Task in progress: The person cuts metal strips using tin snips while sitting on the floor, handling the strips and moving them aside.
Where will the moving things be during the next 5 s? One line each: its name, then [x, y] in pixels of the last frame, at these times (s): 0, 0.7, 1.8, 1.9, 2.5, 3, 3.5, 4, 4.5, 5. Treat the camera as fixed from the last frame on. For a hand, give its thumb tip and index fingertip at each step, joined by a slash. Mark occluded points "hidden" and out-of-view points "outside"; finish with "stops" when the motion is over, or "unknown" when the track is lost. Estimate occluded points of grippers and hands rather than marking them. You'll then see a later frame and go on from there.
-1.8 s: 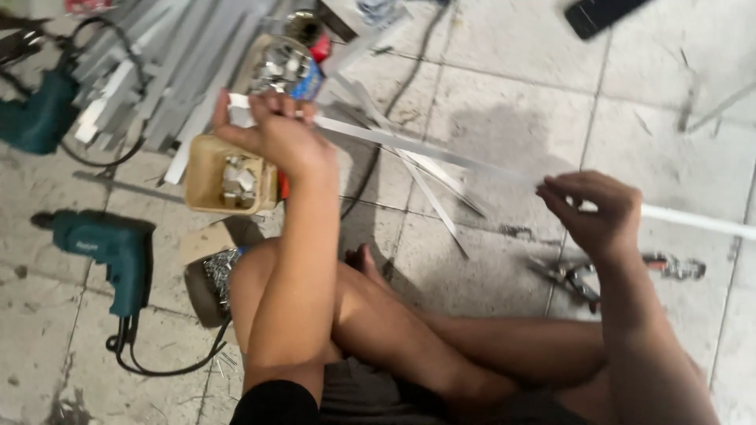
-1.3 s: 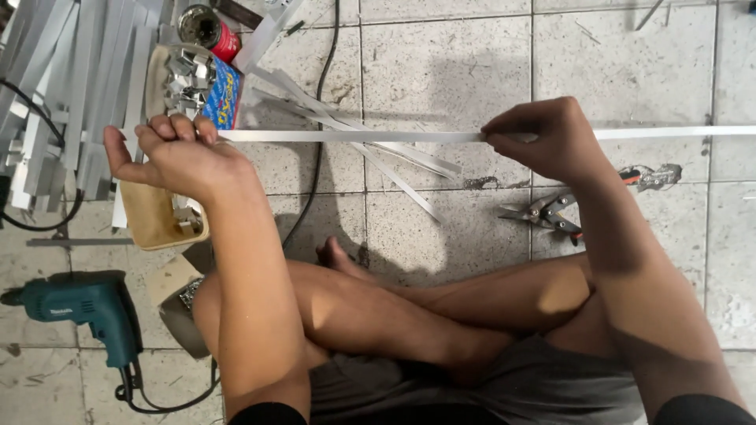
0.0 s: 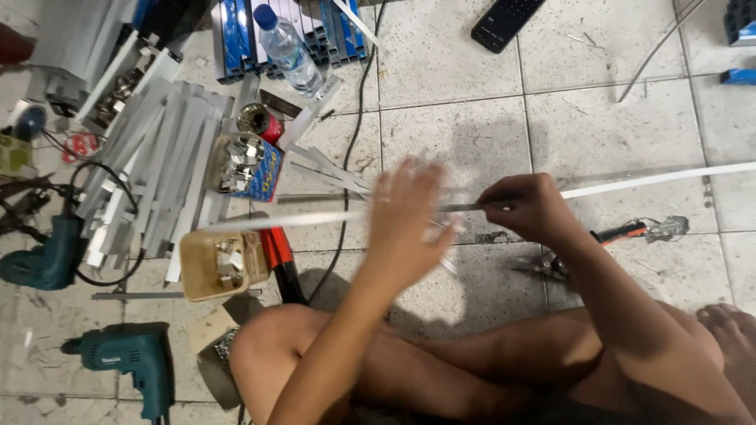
tin snips with orange and black handles: [567, 260] [567, 260] [510, 250] [510, 238] [499, 225] [499, 214] [507, 207] [562, 209] [570, 203] [570, 203]
long silver metal strip: [484, 205] [499, 208] [492, 138] [492, 137] [485, 144] [478, 157] [491, 142] [644, 90] [623, 91] [618, 134]
short silver metal strip: hidden hidden hidden hidden hidden hidden hidden [372, 168] [381, 179] [373, 211]
left hand: [427, 205]/[418, 183] [466, 220]/[467, 227] [472, 134]/[475, 156] [472, 141]/[484, 147] [473, 142]/[473, 160] [468, 154]/[473, 171] [474, 157]/[479, 173] [458, 214]/[468, 212] [459, 213]/[471, 209] [475, 228]/[482, 223]
right hand: [485, 212]/[479, 198] [515, 217]/[509, 205] [495, 291]/[493, 286] [485, 275]/[488, 271] [484, 268]/[483, 259] [481, 258]/[481, 250] [491, 256]/[505, 258] [575, 247]/[597, 202] [593, 115]/[602, 85] [568, 150]/[557, 137]

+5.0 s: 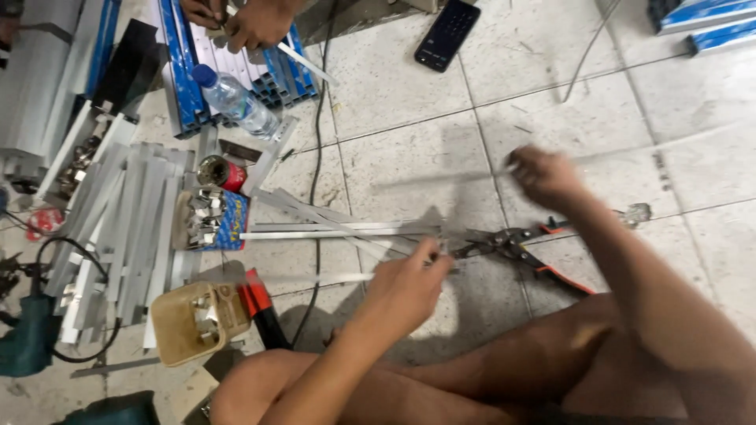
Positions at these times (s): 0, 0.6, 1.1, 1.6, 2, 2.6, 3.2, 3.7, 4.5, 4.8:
long silver metal strip: [561, 161] [471, 232] [411, 256] [401, 255] [401, 256] [397, 255] [433, 231] [421, 219] [395, 259] [397, 261]
short silver metal strip: [337, 277] [319, 263] [304, 266] [302, 258] [306, 263] [296, 263] [338, 227] [316, 204] [296, 253] [298, 253]
left hand: [438, 279]/[445, 271] [382, 254]/[390, 244] [412, 256]/[419, 243] [396, 256]/[402, 242] [401, 252]/[400, 248] [377, 252]/[382, 257] [234, 227]/[159, 233] [336, 227]/[339, 211] [201, 268]/[224, 257] [203, 268]/[213, 258]
right hand: [522, 176]/[510, 165] [448, 235]/[445, 235] [426, 248]/[422, 242] [431, 246]/[422, 239] [428, 254]/[420, 240] [439, 248]/[433, 237] [456, 224]/[453, 212] [440, 216]/[441, 205] [434, 243]/[431, 233] [444, 241]/[438, 232]

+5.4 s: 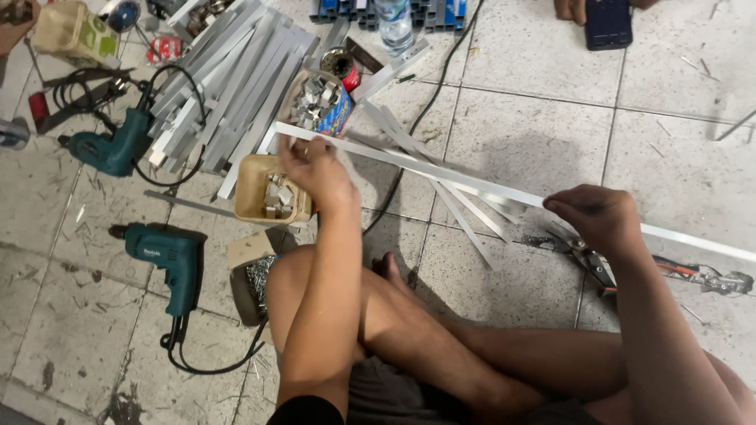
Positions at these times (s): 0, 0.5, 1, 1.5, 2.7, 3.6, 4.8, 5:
long silver metal strip: [532, 201] [548, 192] [552, 197] [552, 198] [547, 198] [558, 200] stops
short silver metal strip: [409, 164] [424, 156] [428, 161] stops
left hand: [318, 143]/[282, 130] [309, 127]/[281, 119] [312, 130]/[287, 120] [312, 128]/[286, 121] [314, 125]/[276, 120] [320, 125]/[296, 117] [312, 129]/[288, 120] [309, 130]/[290, 118]
right hand: [548, 205]/[551, 202] [564, 199]/[572, 197] [570, 203]/[574, 202] stops

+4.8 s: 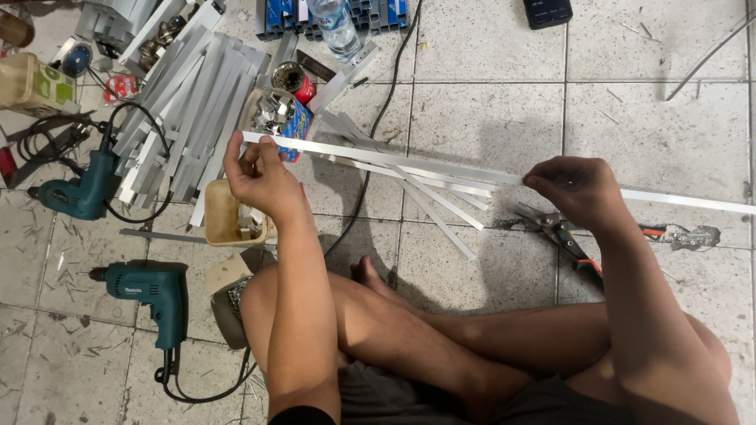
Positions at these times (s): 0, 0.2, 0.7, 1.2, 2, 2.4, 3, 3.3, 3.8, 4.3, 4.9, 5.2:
tin snips with orange and black handles: [562, 234] [562, 234] [562, 234] [562, 234] [562, 234] [562, 234] [562, 234] [562, 234] [562, 234] [562, 234] [594, 245] [555, 239]
long silver metal strip: [510, 178] [510, 178] [508, 178] [506, 177] [506, 177] [511, 176] [508, 195] [511, 195] [534, 196] [533, 177] [548, 135] [555, 133]
short silver metal strip: [384, 158] [384, 158] [383, 158] [383, 158] [382, 159] [383, 160] [368, 197] [370, 196] [370, 195] [382, 185] [364, 146] [372, 145]
left hand: [263, 140]/[237, 135] [260, 142]/[239, 133] [260, 140]/[238, 135] [259, 143]/[239, 134] [258, 146]/[238, 137] [249, 144]/[185, 164] [494, 206]/[493, 205] [491, 200]/[486, 222] [501, 200]/[497, 214] [521, 186]/[524, 196] [519, 137]/[526, 153] [526, 136]/[532, 154]
right hand: [529, 182]/[531, 180] [530, 181]/[532, 179] [529, 181]/[532, 178] [529, 181]/[532, 178] [529, 181]/[532, 179] [528, 182]/[531, 179] [509, 199]/[506, 193] [515, 201]/[512, 194] [584, 217]/[592, 215] [616, 295]/[626, 220] [580, 275]/[586, 246] [528, 269]/[529, 258]

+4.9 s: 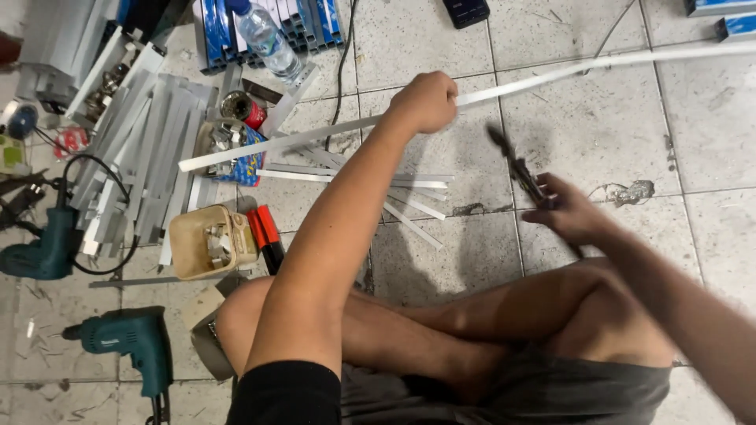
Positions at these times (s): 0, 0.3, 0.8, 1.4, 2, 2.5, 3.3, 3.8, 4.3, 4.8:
tin snips with orange and black handles: [529, 187] [491, 182] [480, 169] [481, 175] [508, 179] [526, 198] stops
long silver metal strip: [470, 98] [476, 95] [479, 104] [548, 67] [548, 67] [550, 72] [541, 114] [430, 166] [402, 209] [393, 210]
short silver metal strip: [317, 133] [323, 132] [331, 140] [309, 147] [344, 169] [345, 187] [334, 218] [342, 190] [327, 209] [328, 212]
left hand: [447, 103]/[456, 117] [452, 102]/[461, 117] [443, 111]/[440, 122] [431, 136]/[432, 154] [435, 174]/[439, 177] [454, 176]/[439, 202] [464, 194]/[463, 194] [366, 204]/[373, 200] [404, 209]/[413, 205] [411, 218]/[415, 219]
right hand: [526, 217]/[527, 192] [477, 216]/[477, 208] [468, 202]/[469, 197] [485, 206]/[486, 191] [528, 227]/[544, 166] [516, 145]/[514, 115] [483, 172]/[483, 171] [441, 191]/[438, 187] [433, 212]/[434, 207] [440, 210]/[438, 205]

